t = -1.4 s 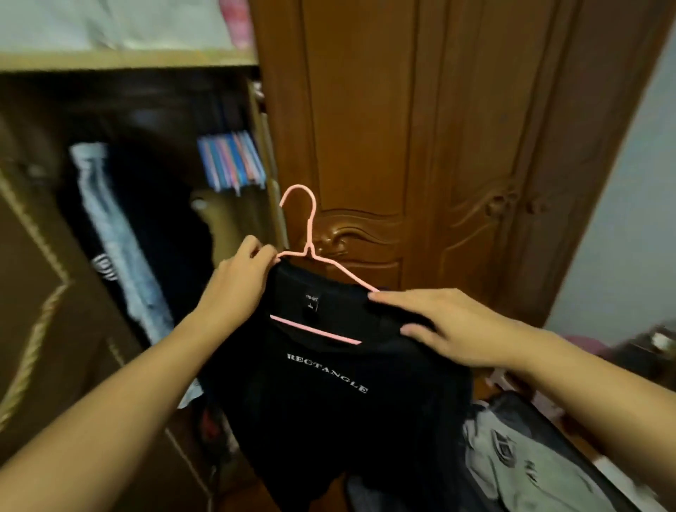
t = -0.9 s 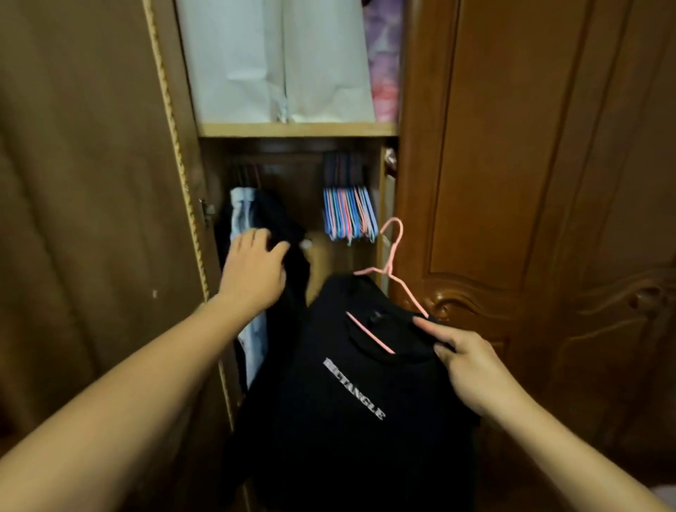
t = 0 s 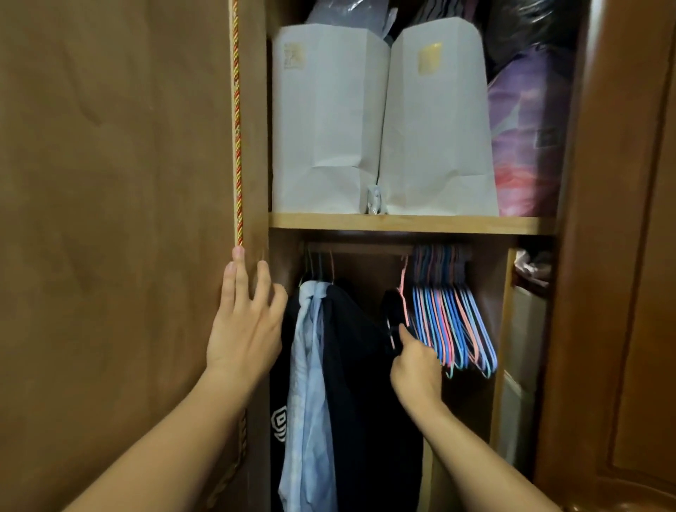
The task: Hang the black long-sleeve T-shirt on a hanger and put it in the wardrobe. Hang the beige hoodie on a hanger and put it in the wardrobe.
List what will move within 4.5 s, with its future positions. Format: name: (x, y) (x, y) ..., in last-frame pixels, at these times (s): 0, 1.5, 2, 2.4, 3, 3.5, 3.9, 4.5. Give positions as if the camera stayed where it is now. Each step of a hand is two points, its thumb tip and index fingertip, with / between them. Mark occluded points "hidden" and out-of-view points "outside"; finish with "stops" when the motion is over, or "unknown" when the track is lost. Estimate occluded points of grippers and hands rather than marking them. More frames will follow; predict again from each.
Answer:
black long-sleeve T-shirt: (399, 422) (360, 400) (360, 400) (360, 400) (360, 400) (360, 400) (360, 400) hidden
pink hanger: (402, 293) (332, 283) (332, 283) (332, 283) (332, 283) (332, 283) (332, 283) hidden
blue hanger: hidden (416, 299) (410, 311) (407, 304) (403, 302) (385, 298) (400, 453) hidden
left hand: (264, 314)/(263, 290) (279, 324)/(260, 315) (277, 324)/(260, 316) (282, 325)/(261, 318) (278, 329)/(260, 322) (281, 332)/(261, 322) (344, 432)/(341, 417) outside
right hand: (409, 355)/(404, 318) (415, 328)/(411, 311) (430, 326)/(430, 304) (418, 312)/(423, 314) (401, 317)/(419, 324) (393, 307)/(396, 312) outside unknown

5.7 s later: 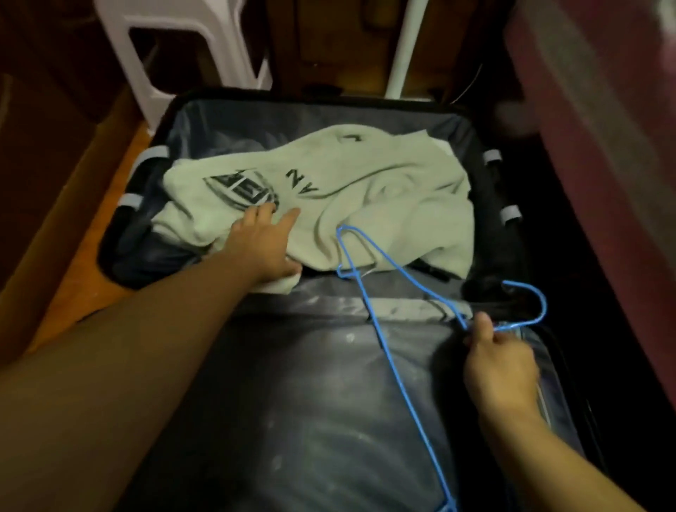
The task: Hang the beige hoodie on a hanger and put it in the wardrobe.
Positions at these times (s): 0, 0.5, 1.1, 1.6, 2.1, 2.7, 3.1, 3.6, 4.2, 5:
blue hanger: (438, 343) outside hidden hidden hidden hidden hidden hidden hidden hidden
beige hoodie: (333, 201) (376, 93) hidden outside hidden hidden hidden hidden hidden hidden
left hand: (297, 266)/(290, 211) (212, 209)/(220, 193) unknown
right hand: (486, 313)/(474, 344) outside unknown

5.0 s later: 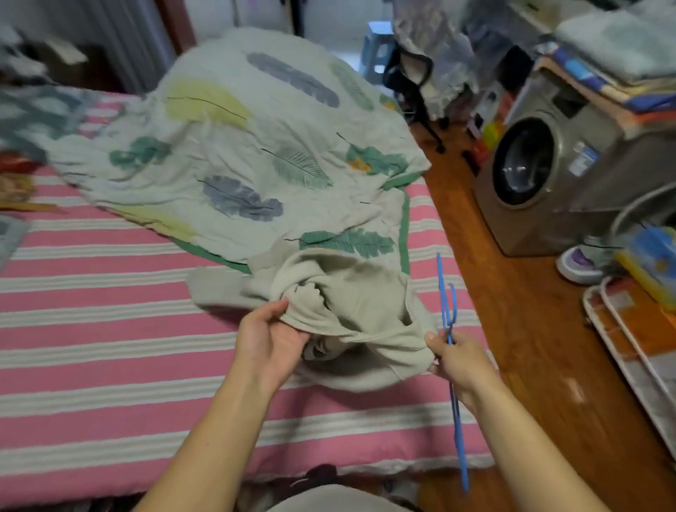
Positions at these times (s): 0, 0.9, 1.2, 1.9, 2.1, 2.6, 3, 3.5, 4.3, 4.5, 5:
blue hanger: (450, 343) (359, 250) (424, 312) (439, 319) (460, 296) (531, 220) (489, 242) (435, 194) (254, 259) (269, 276) (305, 217)
beige hoodie: (338, 317) (353, 330) (328, 352) (352, 353) (370, 338) (394, 287) (352, 310) (372, 342) (266, 394) (289, 375) (285, 336)
left hand: (291, 307)/(305, 289) (345, 327)/(337, 330) (303, 303)/(305, 320) (418, 341)/(418, 328) (314, 285)/(293, 243) (279, 193)/(287, 196) (264, 116)/(255, 136) (379, 235)/(356, 234) (209, 313)/(202, 356) (214, 324)/(199, 363) (235, 278)/(203, 288)
right hand: (426, 335)/(425, 345) (370, 267)/(351, 248) (435, 295)/(430, 308) (426, 305)/(431, 328) (455, 284)/(462, 310) (528, 204)/(525, 229) (492, 227)/(494, 250) (427, 188)/(432, 205) (330, 379)/(334, 368) (408, 310)/(394, 301) (371, 208)/(370, 125)

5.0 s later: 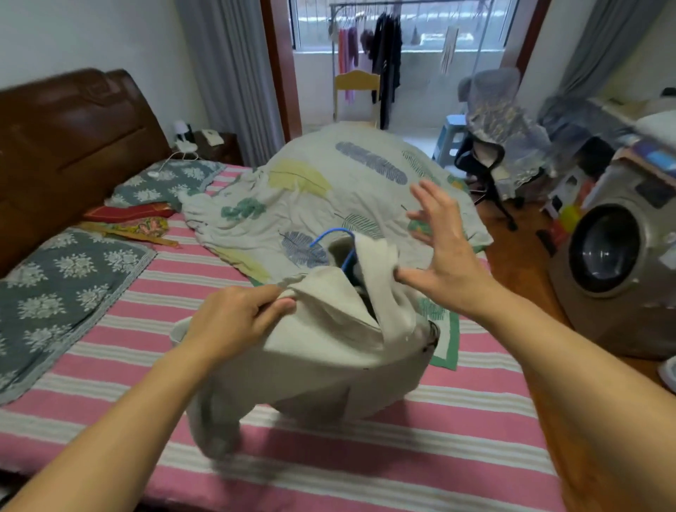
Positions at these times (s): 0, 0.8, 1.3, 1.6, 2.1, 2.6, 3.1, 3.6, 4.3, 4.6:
blue hanger: (346, 266) outside (323, 65) (348, 85) (349, 115) (331, 233) (265, 372) (342, 381) (383, 410) (376, 409)
beige hoodie: (317, 354) (284, 194) (298, 235) (318, 259) (353, 278) (332, 314) (293, 387) (312, 409) (377, 433) (378, 430)
left hand: (290, 301)/(268, 306) outside (236, 72)/(231, 90) (278, 113)/(260, 128) (250, 162)/(258, 163) (250, 272)/(265, 234) (217, 409)/(223, 392) (305, 415)/(313, 389) (350, 451)/(357, 422) (337, 451)/(348, 419)
right hand: (396, 265)/(401, 206) (428, 48)/(445, 77) (421, 135)/(430, 179) (372, 115)/(375, 148) (445, 94)/(449, 131) (443, 259)/(441, 248) (371, 369)/(346, 356) (370, 361)/(376, 378) (434, 392)/(427, 408) (440, 342)/(428, 360)

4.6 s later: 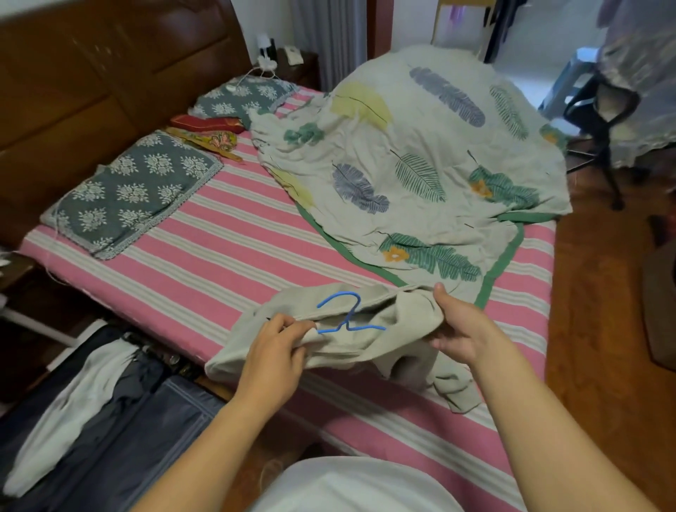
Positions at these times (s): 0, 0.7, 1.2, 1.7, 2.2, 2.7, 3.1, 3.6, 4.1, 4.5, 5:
blue hanger: (346, 326) (323, 311) outside outside hidden hidden hidden hidden hidden hidden hidden
beige hoodie: (343, 343) (342, 347) (87, 259) outside outside hidden hidden hidden hidden hidden hidden
left hand: (299, 347)/(316, 325) (274, 335)/(294, 310) outside outside unknown
right hand: (433, 285)/(416, 300) (374, 298)/(369, 298) outside outside outside unknown

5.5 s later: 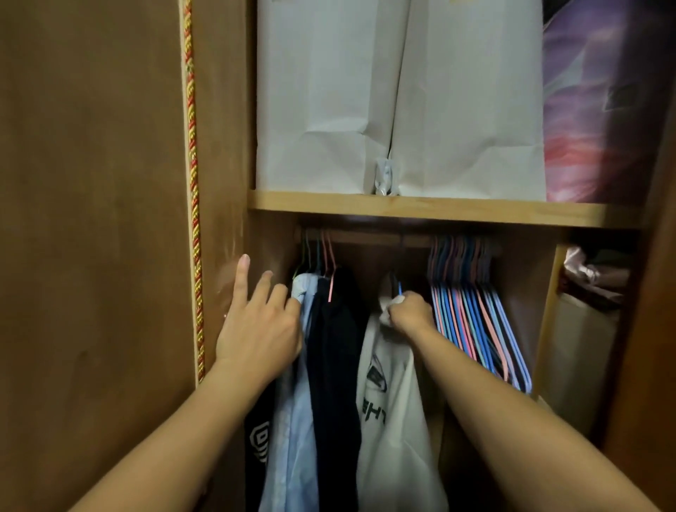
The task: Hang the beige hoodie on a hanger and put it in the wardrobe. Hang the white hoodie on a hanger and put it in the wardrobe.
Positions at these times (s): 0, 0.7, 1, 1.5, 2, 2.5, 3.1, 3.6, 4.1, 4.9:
blue hanger: (399, 288) (333, 281) (336, 280) (336, 280) (336, 280) hidden hidden hidden hidden hidden
beige hoodie: (393, 417) (358, 432) (358, 418) (358, 418) (358, 418) (358, 418) hidden hidden hidden hidden
pale lavender-blue hanger: hidden hidden hidden (428, 299) (426, 391) outside hidden hidden hidden hidden
left hand: (281, 330)/(271, 319) (287, 326)/(273, 327) (290, 325)/(274, 331) (290, 321)/(275, 331) (400, 402)/(401, 408) outside unknown
right hand: (392, 306)/(399, 304) (312, 333)/(327, 298) (421, 345)/(418, 333) (434, 314)/(437, 309) (450, 492)/(448, 482) unknown

